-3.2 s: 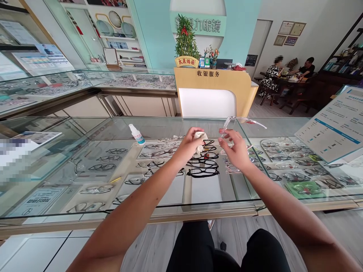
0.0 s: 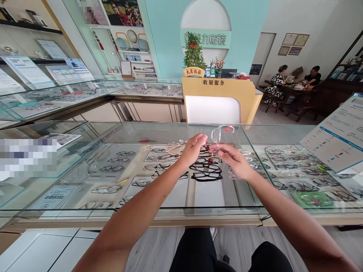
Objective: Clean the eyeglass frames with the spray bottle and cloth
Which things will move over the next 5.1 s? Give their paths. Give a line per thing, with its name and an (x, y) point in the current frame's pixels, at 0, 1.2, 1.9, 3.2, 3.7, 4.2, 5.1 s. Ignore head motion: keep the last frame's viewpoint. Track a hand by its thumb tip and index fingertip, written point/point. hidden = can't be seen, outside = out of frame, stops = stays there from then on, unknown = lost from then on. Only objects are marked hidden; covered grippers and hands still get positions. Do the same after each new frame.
clear-framed eyeglasses: (217, 141) (225, 137) (233, 133) (232, 133) (232, 133) (229, 136) (233, 134)
cream cleaning cloth: (175, 148) (175, 148) (175, 148) (177, 149) (175, 142) (207, 137) (217, 138)
small white spray bottle: (200, 144) (201, 142) (150, 130) (153, 137) stops
left hand: (207, 135)/(205, 144) (205, 131)/(204, 143) (159, 125)/(155, 127) (178, 154)/(172, 148) (172, 137)/(170, 136) (202, 130)/(199, 131) (212, 137)/(211, 136)
right hand: (218, 152)/(210, 148) (225, 143)/(218, 139) (232, 137)/(225, 135) (230, 138)/(224, 136) (231, 139)/(225, 137) (230, 144)/(221, 139) (234, 140)/(226, 135)

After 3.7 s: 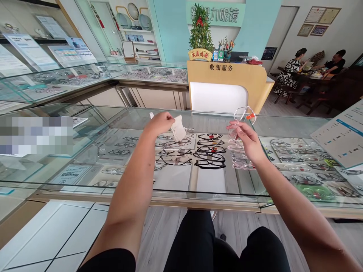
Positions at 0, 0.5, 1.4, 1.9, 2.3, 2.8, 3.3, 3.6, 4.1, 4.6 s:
clear-framed eyeglasses: (238, 122) (235, 124) (240, 122) (253, 117) (251, 118) (239, 125) (258, 116) (257, 117) (250, 119) (227, 127)
cream cleaning cloth: (178, 128) (212, 123) (223, 124) (229, 135) (217, 136) (217, 136) (226, 131) (224, 128) (221, 126) (216, 120)
left hand: (175, 123)/(173, 122) (206, 117)/(203, 118) (217, 124)/(216, 124) (220, 128)/(217, 133) (215, 133)/(213, 130) (211, 133)/(206, 132) (214, 134)/(213, 131) (211, 124)/(213, 123) (209, 119)/(210, 118) (216, 122)/(211, 118)
right hand: (236, 127)/(230, 125) (236, 132)/(226, 127) (240, 128)/(232, 123) (254, 121)/(250, 118) (254, 119)/(246, 116) (245, 124)/(233, 123) (264, 115)/(254, 112) (262, 116)/(253, 113) (254, 118)/(246, 116) (230, 136)/(220, 135)

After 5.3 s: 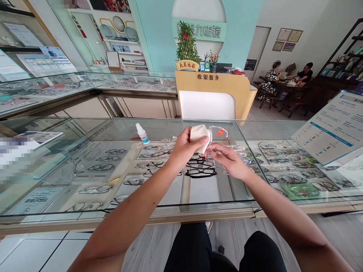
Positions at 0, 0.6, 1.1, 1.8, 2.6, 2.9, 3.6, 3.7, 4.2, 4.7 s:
clear-framed eyeglasses: (211, 141) (212, 142) (213, 146) (215, 150) (215, 150) (215, 150) (214, 150) (215, 149) (212, 151) (223, 137)
cream cleaning cloth: (200, 138) (200, 140) (202, 142) (203, 144) (202, 143) (204, 146) (202, 144) (203, 144) (203, 146) (208, 148)
left hand: (210, 137)/(201, 133) (210, 139)/(208, 146) (216, 143)/(210, 140) (214, 146)/(207, 142) (208, 137)/(208, 138) (216, 150)/(211, 142) (208, 137)/(207, 141) (209, 140)/(207, 141) (216, 139)/(208, 144) (216, 143)/(214, 143)
right hand: (210, 153)/(204, 154) (214, 149)/(205, 157) (212, 148)/(205, 159) (215, 147)/(206, 156) (214, 147)/(210, 160) (214, 149)/(208, 162) (215, 149)/(209, 161) (215, 147)/(210, 160) (212, 152)/(205, 165) (228, 137)/(217, 144)

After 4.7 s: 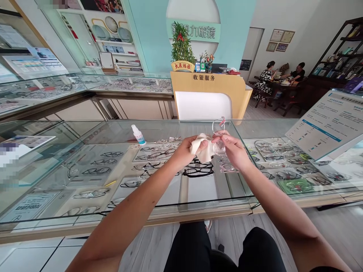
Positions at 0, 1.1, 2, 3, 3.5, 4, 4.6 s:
clear-framed eyeglasses: (219, 136) (211, 139) (216, 137) (217, 137) (233, 126) (228, 127) (209, 137)
cream cleaning cloth: (204, 147) (208, 158) (206, 152) (207, 152) (194, 135) (190, 141) (200, 149)
left hand: (212, 142)/(210, 142) (221, 155)/(220, 153) (216, 142)/(212, 153) (214, 141)/(214, 155) (203, 135)/(199, 132) (200, 135)/(194, 146) (213, 151)/(209, 132)
right hand: (223, 136)/(213, 143) (213, 143)/(201, 147) (215, 141)/(201, 141) (215, 141)/(202, 141) (236, 125)/(227, 126) (231, 131)/(224, 139) (220, 144)/(218, 157)

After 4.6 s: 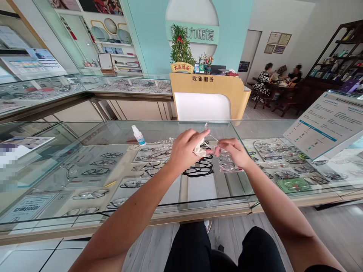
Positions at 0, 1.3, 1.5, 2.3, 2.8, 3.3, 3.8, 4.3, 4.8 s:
clear-framed eyeglasses: (209, 138) (201, 71) (203, 72) (206, 74) (205, 80) (206, 79) stops
cream cleaning cloth: (200, 149) (164, 90) (169, 90) (173, 91) (175, 94) stops
left hand: (212, 150)/(209, 132) (195, 85)/(159, 52) (198, 83)/(167, 54) (198, 87)/(174, 61) (199, 89)/(172, 61) (200, 89)/(175, 61) (202, 91)/(177, 61) stops
right hand: (219, 144)/(218, 157) (212, 91)/(233, 52) (215, 89)/(231, 59) (219, 88)/(233, 61) (216, 92)/(230, 69) (217, 92)/(230, 68) (218, 94)/(227, 74) stops

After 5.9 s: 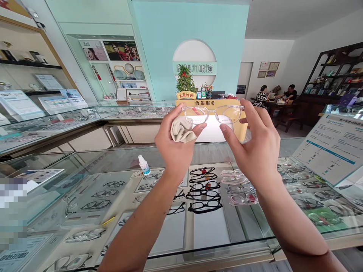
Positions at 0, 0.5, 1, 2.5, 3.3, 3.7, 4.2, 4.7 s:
left hand: (204, 123)/(185, 105) (203, 124)/(183, 107) (203, 124)/(183, 106) (207, 124)/(183, 107) (200, 123)/(176, 101) (202, 125)/(175, 103) (203, 123)/(180, 102) (206, 125)/(185, 105)
right hand: (225, 125)/(233, 97) (225, 125)/(234, 97) (226, 125)/(233, 99) (224, 127)/(229, 105) (231, 122)/(231, 95) (244, 114)/(233, 101) (243, 112)/(230, 106) (246, 110)/(230, 111)

